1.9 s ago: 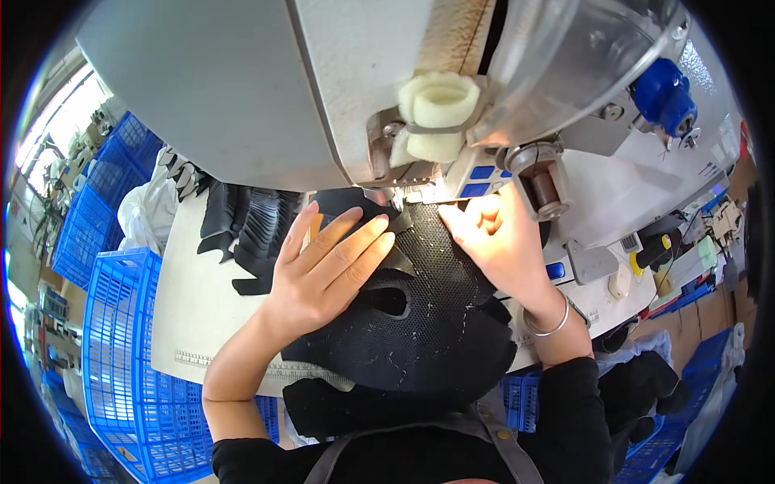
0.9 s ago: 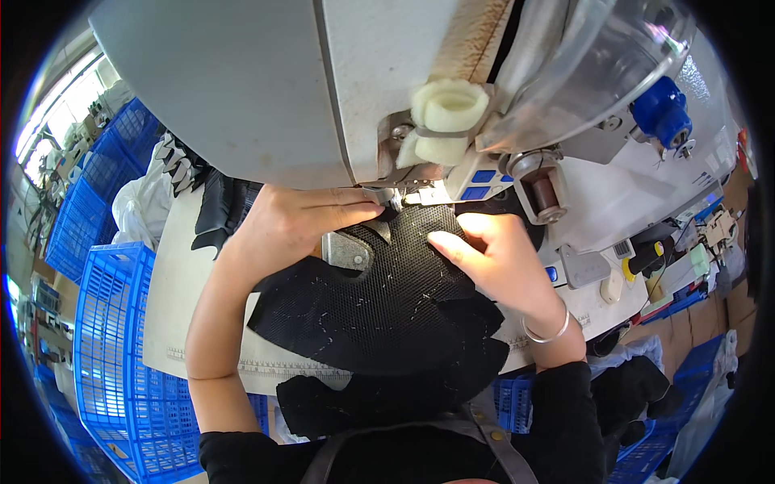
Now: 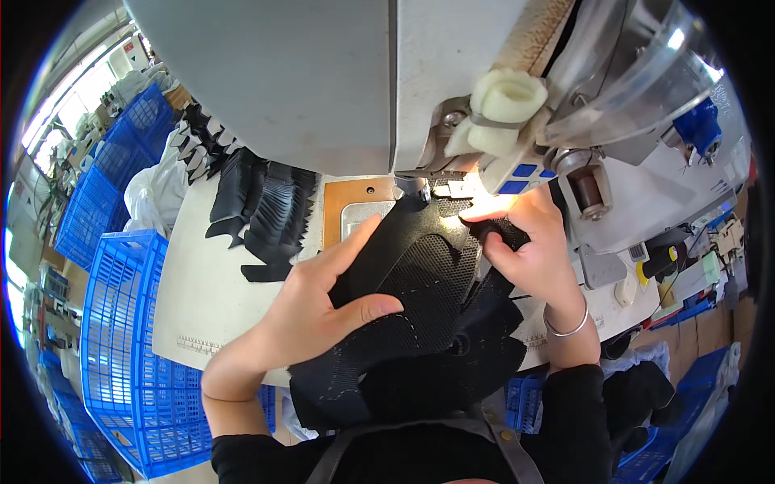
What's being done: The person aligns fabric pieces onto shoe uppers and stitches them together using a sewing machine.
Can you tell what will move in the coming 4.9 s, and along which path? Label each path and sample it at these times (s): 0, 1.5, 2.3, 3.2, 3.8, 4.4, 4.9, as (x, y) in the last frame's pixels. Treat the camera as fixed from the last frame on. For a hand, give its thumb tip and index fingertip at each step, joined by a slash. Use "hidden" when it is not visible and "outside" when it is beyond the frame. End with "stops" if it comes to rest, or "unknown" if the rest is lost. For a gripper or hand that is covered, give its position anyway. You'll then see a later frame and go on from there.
black mesh shoe upper: (406, 290) (438, 231) (469, 230) (456, 235) (446, 247) (389, 248) (386, 250)
left hand: (398, 303)/(377, 220) (407, 264)/(415, 222) (388, 230)/(404, 208) (397, 225)/(417, 213) (395, 218)/(399, 194) (339, 210)/(347, 190) (265, 282)/(261, 270)
right hand: (498, 234)/(477, 215) (451, 240)/(449, 223) (412, 252)/(424, 232) (438, 278)/(441, 279) (466, 250)/(452, 230) (468, 247)/(447, 227) (481, 252)/(460, 218)

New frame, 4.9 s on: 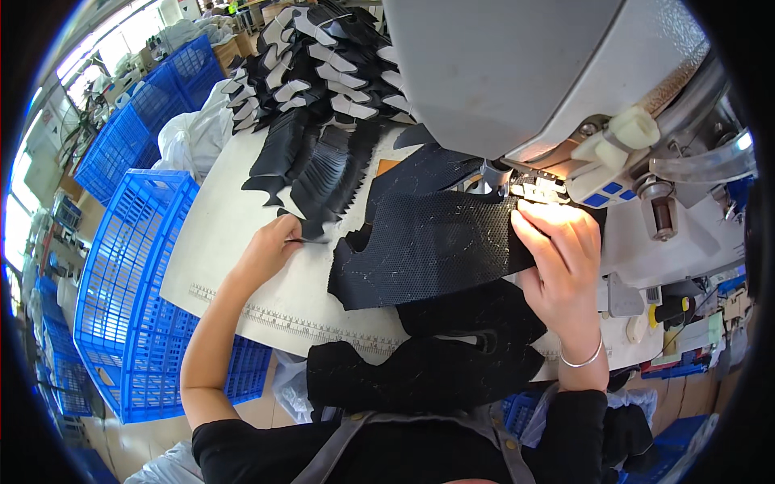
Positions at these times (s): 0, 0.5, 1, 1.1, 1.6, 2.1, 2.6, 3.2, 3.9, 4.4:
black mesh shoe upper: (442, 236) (505, 233) (509, 232) (509, 231) (508, 233) (505, 229) (495, 231) (459, 238) (450, 240) (458, 208)
black leather strip: (297, 232) (474, 262) (487, 263) (488, 262) (482, 270) (476, 271) (462, 268) (506, 262) (512, 241) (535, 233)
left hand: (297, 246)/(296, 234) (449, 256)/(467, 245) (449, 265)/(476, 251) (450, 265)/(477, 252) (474, 249)/(461, 183) (464, 230)/(449, 214) (470, 222)/(458, 227) (486, 205)/(485, 221) (480, 202)/(467, 189) (463, 265)/(479, 237)
right hand: (530, 256)/(521, 219) (460, 305)/(459, 279) (463, 291)/(455, 288) (467, 288)/(456, 291) (491, 274)/(471, 303) (491, 271)/(473, 304) (482, 273)/(460, 307) (511, 253)/(502, 283) (510, 226)/(501, 261) (499, 231)/(486, 260)

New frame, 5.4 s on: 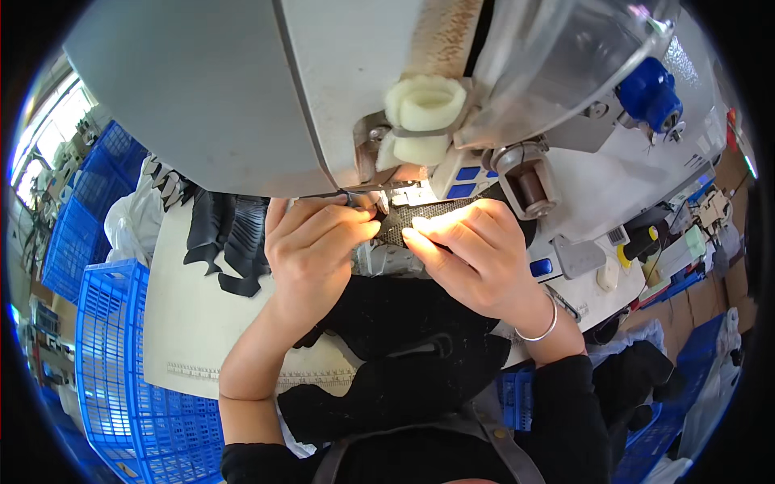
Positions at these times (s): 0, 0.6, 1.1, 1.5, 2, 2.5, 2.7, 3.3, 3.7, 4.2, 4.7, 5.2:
black mesh shoe upper: (397, 225) (397, 214) (337, 204) (336, 204) hidden hidden hidden hidden hidden hidden hidden hidden
left hand: (353, 227)/(366, 228) (349, 246)/(367, 227) (353, 243)/(370, 226) (316, 194)/(325, 190) (320, 192)/(321, 182) (318, 199)/(324, 185) (320, 196)/(324, 184) (322, 203)/(323, 198) (329, 207)/(330, 199) (271, 246)/(273, 244) (203, 256)/(207, 213) (216, 224)/(206, 219)
right hand: (426, 248)/(421, 239) (428, 247)/(404, 225) (448, 230)/(428, 216) (415, 152)/(408, 125) (532, 162)/(541, 153) (493, 74)/(495, 65) (487, 70)/(489, 61) (486, 162)/(485, 153) (515, 180)/(517, 160) (451, 239)/(454, 197) (448, 316)/(443, 270) (445, 334)/(447, 275)

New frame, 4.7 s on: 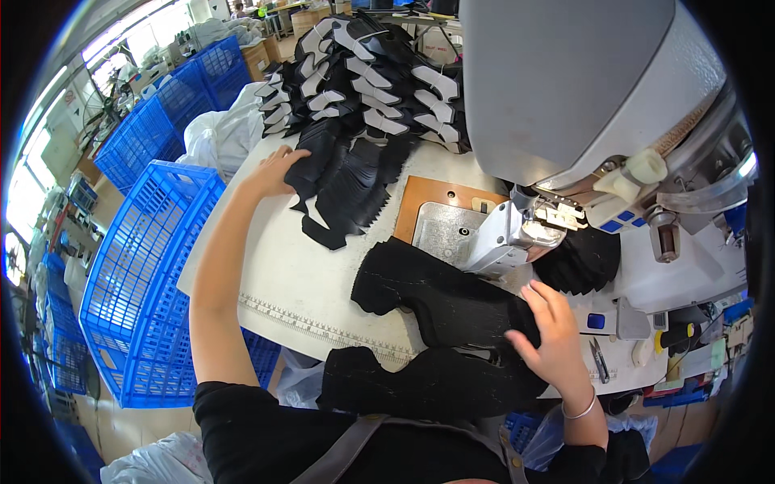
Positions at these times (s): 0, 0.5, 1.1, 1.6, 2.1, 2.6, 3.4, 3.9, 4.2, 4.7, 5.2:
black mesh shoe upper: (466, 315) (471, 316) (478, 317) (507, 322) (517, 329) (515, 306) (503, 301) (492, 288) (489, 289) (462, 283) (466, 291)
black leather overlay panel: (310, 163) (314, 159) (283, 216) (474, 302) (508, 293) (507, 245) (498, 225) (518, 231) (520, 229) (497, 239) (503, 238)
left hand: (288, 193)/(308, 154) (312, 167)/(303, 159) (270, 240)/(265, 227) (448, 274)/(441, 260) (493, 267)/(507, 247) (496, 215)/(498, 204) (471, 269)/(499, 251) (465, 231)/(493, 225) (469, 232)/(495, 224) (457, 235)/(476, 190) (461, 297)/(470, 218)
right hand: (514, 333)/(529, 289) (501, 349)/(523, 296) (533, 327)/(542, 314) (531, 303)/(529, 291) (534, 281)/(531, 270) (551, 243)/(543, 253) (542, 240)/(538, 230) (538, 244)/(542, 231) (549, 259)/(554, 246) (554, 265)/(548, 246) (560, 256)/(549, 242)

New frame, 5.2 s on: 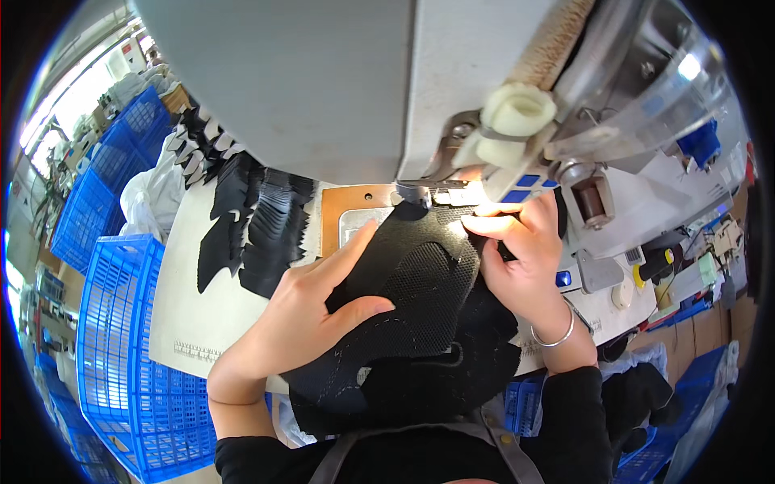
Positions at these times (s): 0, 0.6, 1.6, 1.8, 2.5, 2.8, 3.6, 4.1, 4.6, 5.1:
black mesh shoe upper: (406, 290) (416, 288) (444, 227) (460, 228) (452, 249) (456, 241) (451, 248) (410, 257) (387, 262) (428, 250)
black leather overlay panel: (394, 242) (403, 246) (409, 218) (425, 217) hidden hidden hidden hidden hidden hidden
black leather strip: (258, 282) (258, 282) (258, 282) (258, 282) (258, 282) (258, 282) (258, 282) (265, 280) (269, 278) (336, 276)
left hand: (385, 306)/(371, 223) (383, 309)/(365, 228) (394, 253)/(416, 227) (387, 241)/(406, 222) (398, 239)/(426, 218) (404, 243)/(437, 214) (381, 239)/(387, 223) (378, 235)/(385, 218) (260, 294)/(265, 260) (328, 284)/(331, 268)
right hand: (488, 232)/(468, 222) (483, 233)/(474, 217) (445, 251)/(442, 239) (429, 256)/(432, 238) (500, 318)/(466, 283) (447, 280)/(453, 280) (471, 255)/(454, 224) (471, 255)/(456, 237) (481, 257)/(460, 224) (439, 344)/(426, 329)

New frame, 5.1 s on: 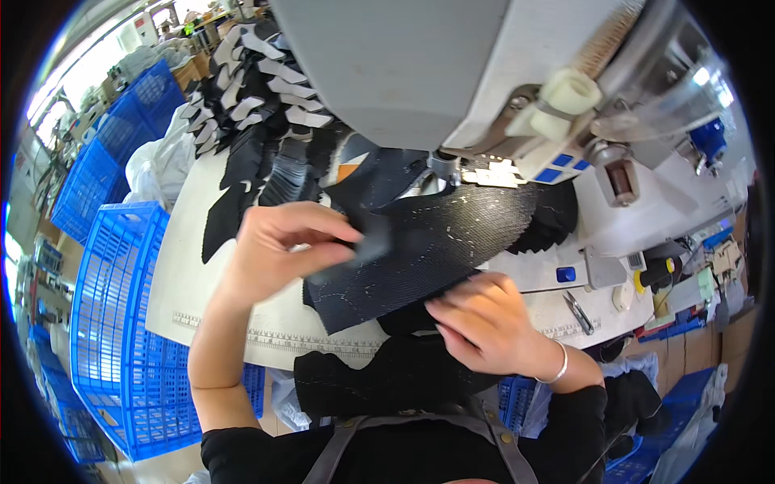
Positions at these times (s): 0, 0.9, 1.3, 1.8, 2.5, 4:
black mesh shoe upper: (442, 230) (471, 220) (468, 221) (453, 225) (411, 239) (456, 205)
black leather strip: (357, 244) (442, 260) (431, 276) (413, 273) (448, 254) hidden
left hand: (342, 256)/(347, 240) (418, 269)/(442, 246) (444, 239)/(418, 199) (436, 214)/(402, 227) (442, 204)/(443, 214) (408, 211)/(429, 201)
right hand: (447, 324)/(436, 307) (442, 272)/(438, 295) (458, 266)/(452, 297) (445, 274)/(436, 305) (472, 232)/(472, 262) (488, 233)/(484, 215)

